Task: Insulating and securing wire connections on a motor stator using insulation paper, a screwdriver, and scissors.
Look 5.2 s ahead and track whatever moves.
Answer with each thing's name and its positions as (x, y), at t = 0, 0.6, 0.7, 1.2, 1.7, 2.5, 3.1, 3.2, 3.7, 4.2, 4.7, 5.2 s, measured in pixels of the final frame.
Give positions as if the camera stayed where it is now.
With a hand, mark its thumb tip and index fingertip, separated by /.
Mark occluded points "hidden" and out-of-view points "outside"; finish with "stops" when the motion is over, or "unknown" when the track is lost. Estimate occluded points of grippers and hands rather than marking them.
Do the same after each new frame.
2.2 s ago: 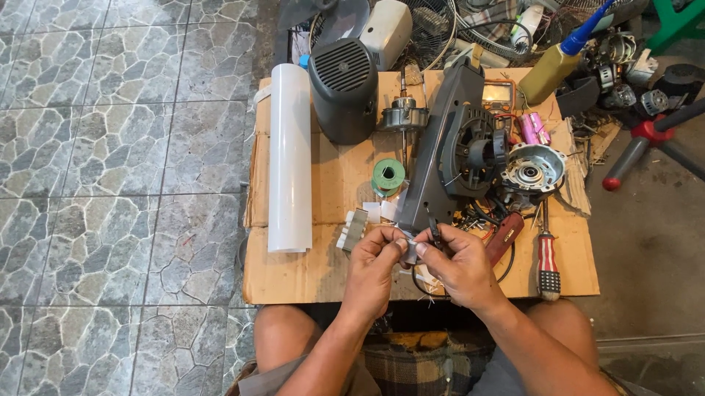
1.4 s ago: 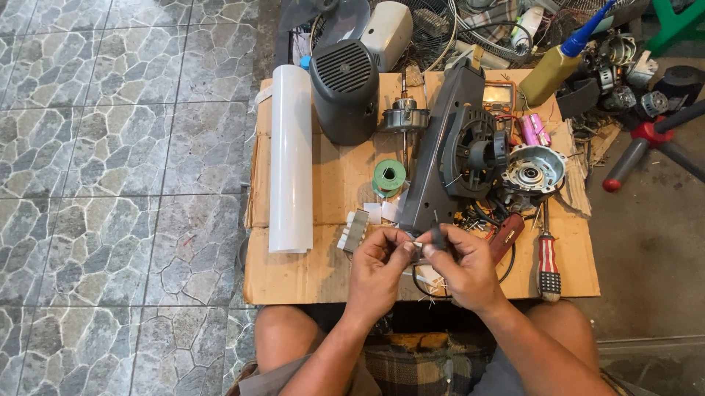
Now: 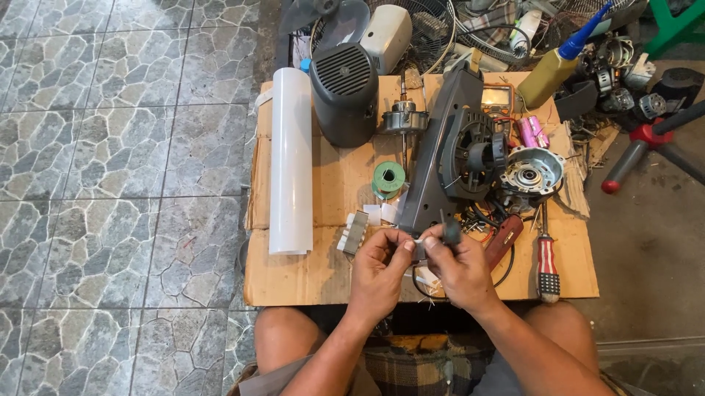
black-handled scissors: (449, 232) (430, 231) (436, 228) (440, 237) (475, 239) (459, 260) (454, 257) (452, 254) (446, 240) (444, 242) (441, 251) (454, 237)
small white insulation paper piece: (418, 242) (409, 244) (418, 253) (417, 256) (412, 238) (413, 240) (407, 243) (406, 240) (406, 236) (405, 239) (403, 235) (413, 236)
left hand: (409, 244)/(413, 243) (402, 245)/(400, 245) (416, 253)/(412, 252) (420, 253)/(421, 249) (415, 248)/(410, 240) (414, 249)/(412, 248) (416, 252)/(416, 253) (415, 249)/(414, 249) (413, 246)/(415, 247) (409, 247)/(411, 249) (404, 242)/(409, 246) (415, 244)/(419, 248)
right hand: (430, 241)/(420, 241) (444, 237)/(474, 177) (460, 229)/(496, 171) (460, 240)/(531, 203) (441, 249)/(452, 258) (424, 249)/(423, 251) (423, 246)/(418, 250) (419, 247)/(418, 246) (423, 248)/(425, 241) (416, 247)/(419, 238) (417, 244)/(416, 237) (427, 245)/(442, 213)

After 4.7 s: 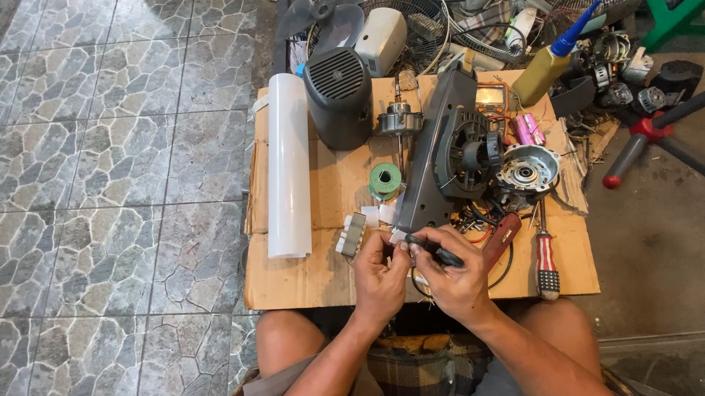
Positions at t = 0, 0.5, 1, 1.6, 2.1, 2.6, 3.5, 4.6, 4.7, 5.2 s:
black-handled scissors: (436, 251) (449, 236) (447, 236) (442, 243) (439, 244) (434, 248) (454, 242) hidden hidden hidden
small white insulation paper piece: (399, 235) (408, 237) (417, 245) (408, 242) (407, 248) (400, 239) (357, 221) (420, 244) (419, 245) (414, 249)
left hand: (400, 243)/(405, 246) (411, 245)/(414, 248) (420, 249)/(413, 241) (400, 236)/(404, 239) (406, 250)/(406, 251) (394, 241)/(400, 243) (350, 220)/(352, 219) (410, 255)/(419, 245) (410, 254)/(418, 244) (407, 249)/(409, 251)
right hand: (412, 245)/(411, 238) (422, 245)/(436, 212) (429, 239)/(446, 213) (417, 252)/(419, 229) (416, 259)/(416, 249) (402, 249)/(403, 239) (462, 250)/(456, 234) (422, 254)/(428, 253) (420, 256)/(425, 256) (416, 261)/(417, 256)

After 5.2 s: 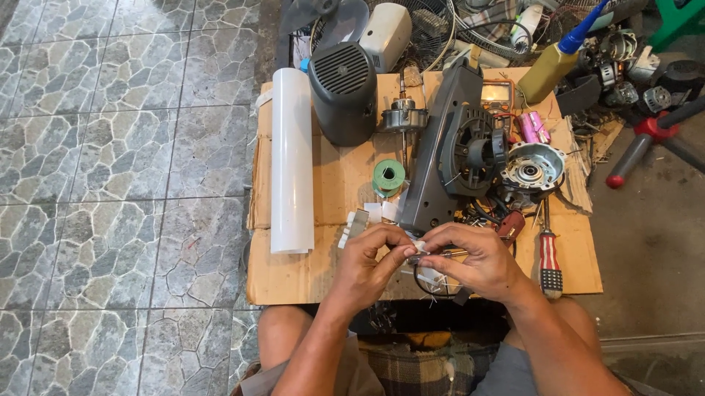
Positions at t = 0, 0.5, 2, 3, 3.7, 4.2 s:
motor stator with white slot liners: (355, 227) (355, 227) (389, 248) (395, 256) stops
left hand: (412, 246)/(413, 248) (416, 251)/(416, 254) (397, 282)/(380, 223) (404, 290)/(394, 229) (409, 290)/(385, 227) (411, 289)/(385, 228)
right hand: (421, 258)/(422, 253) (421, 261)/(422, 261) (421, 245)/(417, 231) (420, 252)/(412, 255) (432, 253)/(424, 243) (426, 250)/(420, 249)

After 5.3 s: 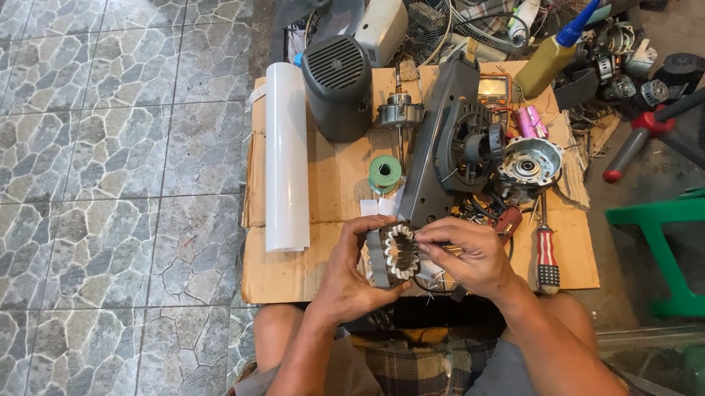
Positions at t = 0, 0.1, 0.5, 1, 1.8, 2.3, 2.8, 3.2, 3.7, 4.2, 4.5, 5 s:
motor stator with white slot liners: (393, 254) (393, 255) (398, 258) (397, 257) (401, 260) (396, 252) (425, 239) (432, 235) (426, 248) stops
left hand: (411, 288)/(381, 227) (410, 290)/(382, 227) (412, 294)/(387, 229) (412, 292)/(385, 230) (414, 292)/(391, 228) (403, 280)/(396, 218) (417, 268)/(398, 231) (409, 269)/(417, 252) (409, 278)/(420, 263) (416, 283)/(418, 263) stops
right hand: (423, 246)/(418, 244) (423, 246)/(418, 245) (425, 246)/(423, 246) (424, 246)/(427, 241) (425, 247)/(425, 236) (410, 275)/(402, 217) (451, 241)/(414, 228) (461, 205)/(414, 228) (447, 216)/(412, 247) (442, 220)/(415, 243) (439, 220)/(413, 245) (442, 218)/(412, 239)

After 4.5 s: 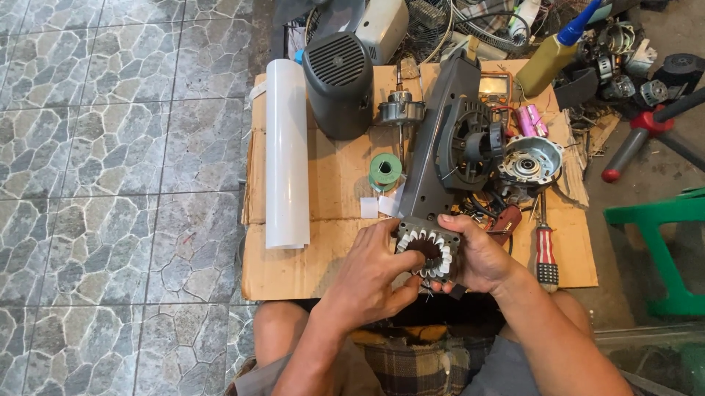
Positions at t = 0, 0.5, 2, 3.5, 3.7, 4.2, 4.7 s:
motor stator with white slot liners: (427, 252) (428, 248) (386, 246) (381, 238) (379, 237) (388, 242) (394, 251)
left hand: (416, 282)/(418, 264) (415, 278)/(415, 261) (401, 286)/(375, 212) (331, 226)/(390, 195) (335, 212)/(391, 194) (362, 244)/(381, 190) (377, 251)/(394, 203)
right hand: (440, 218)/(413, 243) (442, 216)/(413, 237) (417, 256)/(422, 235) (403, 257)/(403, 247) (401, 255)/(417, 229) (393, 263)/(405, 219) (406, 276)/(397, 241)

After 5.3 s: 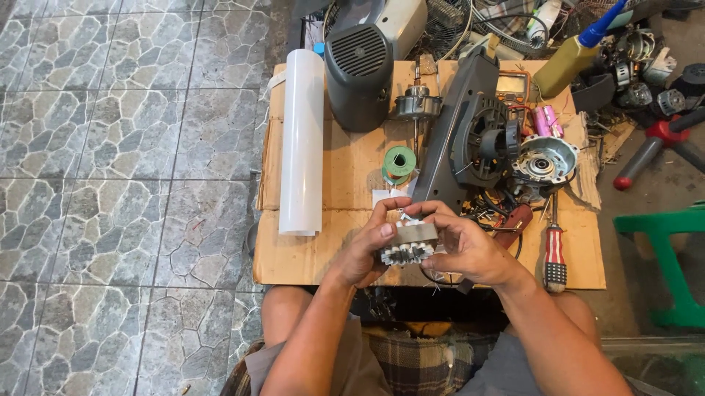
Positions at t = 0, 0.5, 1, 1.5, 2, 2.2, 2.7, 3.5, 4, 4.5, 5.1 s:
black-handled scissors: (473, 224) (473, 224) (473, 224) (473, 224) (473, 224) (473, 224) (473, 224) (473, 224) (473, 224) (473, 224) (469, 242)
small white insulation paper piece: hidden hidden hidden (416, 219) (415, 222) (415, 219) (415, 218) (405, 215) (414, 227) (376, 208) (381, 213)
motor stator with white slot liners: (409, 242) (389, 216) (392, 216) (351, 205) (375, 210) (374, 216) (369, 222) (365, 224) (362, 225) hidden hidden
left hand: (399, 228)/(415, 199) (374, 213)/(383, 187) (387, 219)/(381, 193) (352, 195)/(347, 193) (387, 213)/(364, 209) (382, 219)/(367, 214) (377, 226)/(363, 202) (410, 223)/(407, 222) (412, 233)/(413, 226) (374, 214)/(373, 216) (381, 225)/(378, 216)
right hand: (418, 268)/(414, 242) (417, 247)/(427, 228) (409, 233)/(410, 234) (432, 222)/(432, 227) (431, 226)/(429, 228) (433, 224)/(430, 225) (432, 220)/(426, 222) (434, 221)/(427, 209) (440, 214)/(434, 216) (523, 202)/(516, 192) (470, 250)/(468, 238)

